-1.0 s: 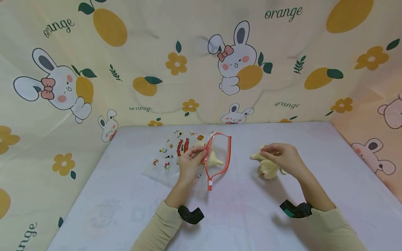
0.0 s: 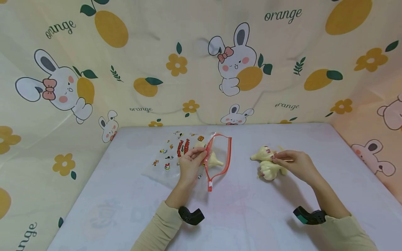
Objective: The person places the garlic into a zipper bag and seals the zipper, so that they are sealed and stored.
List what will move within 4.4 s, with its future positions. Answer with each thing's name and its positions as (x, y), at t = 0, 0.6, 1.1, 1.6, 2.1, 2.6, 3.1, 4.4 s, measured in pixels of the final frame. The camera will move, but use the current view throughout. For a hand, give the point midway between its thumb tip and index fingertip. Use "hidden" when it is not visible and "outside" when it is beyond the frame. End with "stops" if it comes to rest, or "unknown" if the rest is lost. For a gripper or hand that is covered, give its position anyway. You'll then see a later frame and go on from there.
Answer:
cream garlic bulb: (269, 170) (269, 170) (269, 170) (267, 169) (263, 166) (258, 163) (253, 160) (240, 153)
right hand: (278, 159) (277, 164) (279, 166) (277, 164) (274, 161) (269, 158) (264, 155) (251, 148)

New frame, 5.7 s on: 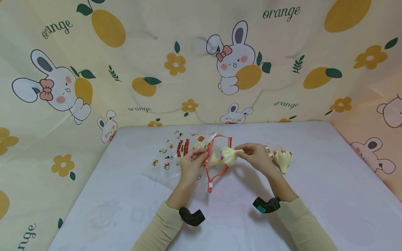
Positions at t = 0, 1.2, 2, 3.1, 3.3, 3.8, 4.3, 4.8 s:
cream garlic bulb: (229, 156) (223, 161) (222, 162) (220, 163) (220, 163) (218, 166) (214, 168) (212, 170)
right hand: (239, 151) (234, 156) (236, 156) (236, 157) (235, 158) (233, 160) (230, 164) (225, 169)

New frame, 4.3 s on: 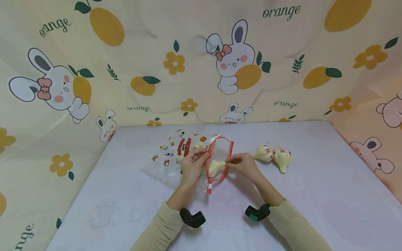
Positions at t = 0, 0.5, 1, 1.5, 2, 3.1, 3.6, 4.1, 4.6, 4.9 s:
right hand: (230, 163) (225, 169) (226, 169) (226, 170) (225, 167) (237, 165) (242, 163) (248, 161) (252, 159) (255, 159)

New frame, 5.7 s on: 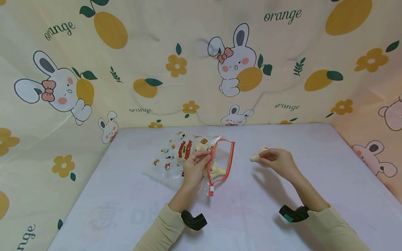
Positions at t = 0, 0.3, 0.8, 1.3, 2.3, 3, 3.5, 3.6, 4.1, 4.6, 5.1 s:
right hand: (263, 158) (266, 157) (270, 155) (275, 152) (288, 148) (291, 150) (290, 154) (290, 154) (289, 157) (289, 156) (293, 153)

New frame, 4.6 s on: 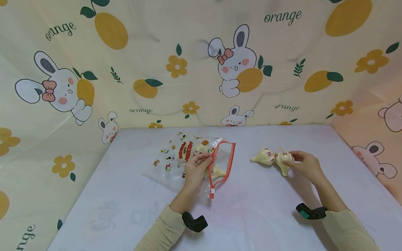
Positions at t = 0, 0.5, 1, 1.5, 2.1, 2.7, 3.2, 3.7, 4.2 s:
cream garlic bulb with purple streaks: (285, 161) (288, 157) (286, 155) (280, 153) (271, 153) (261, 156) (252, 161) (244, 162) (236, 160)
right hand: (289, 157) (293, 153) (291, 151) (285, 149) (277, 150) (267, 153) (258, 157) (249, 160) (241, 156)

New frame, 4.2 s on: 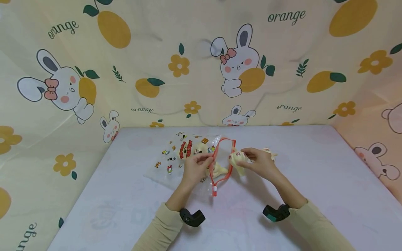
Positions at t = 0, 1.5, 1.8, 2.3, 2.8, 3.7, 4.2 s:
cream garlic bulb with purple streaks: (238, 160) (227, 160) (225, 161) (222, 162) stops
right hand: (243, 156) (232, 155) (232, 158) (232, 161) (229, 166) (237, 160) (244, 152)

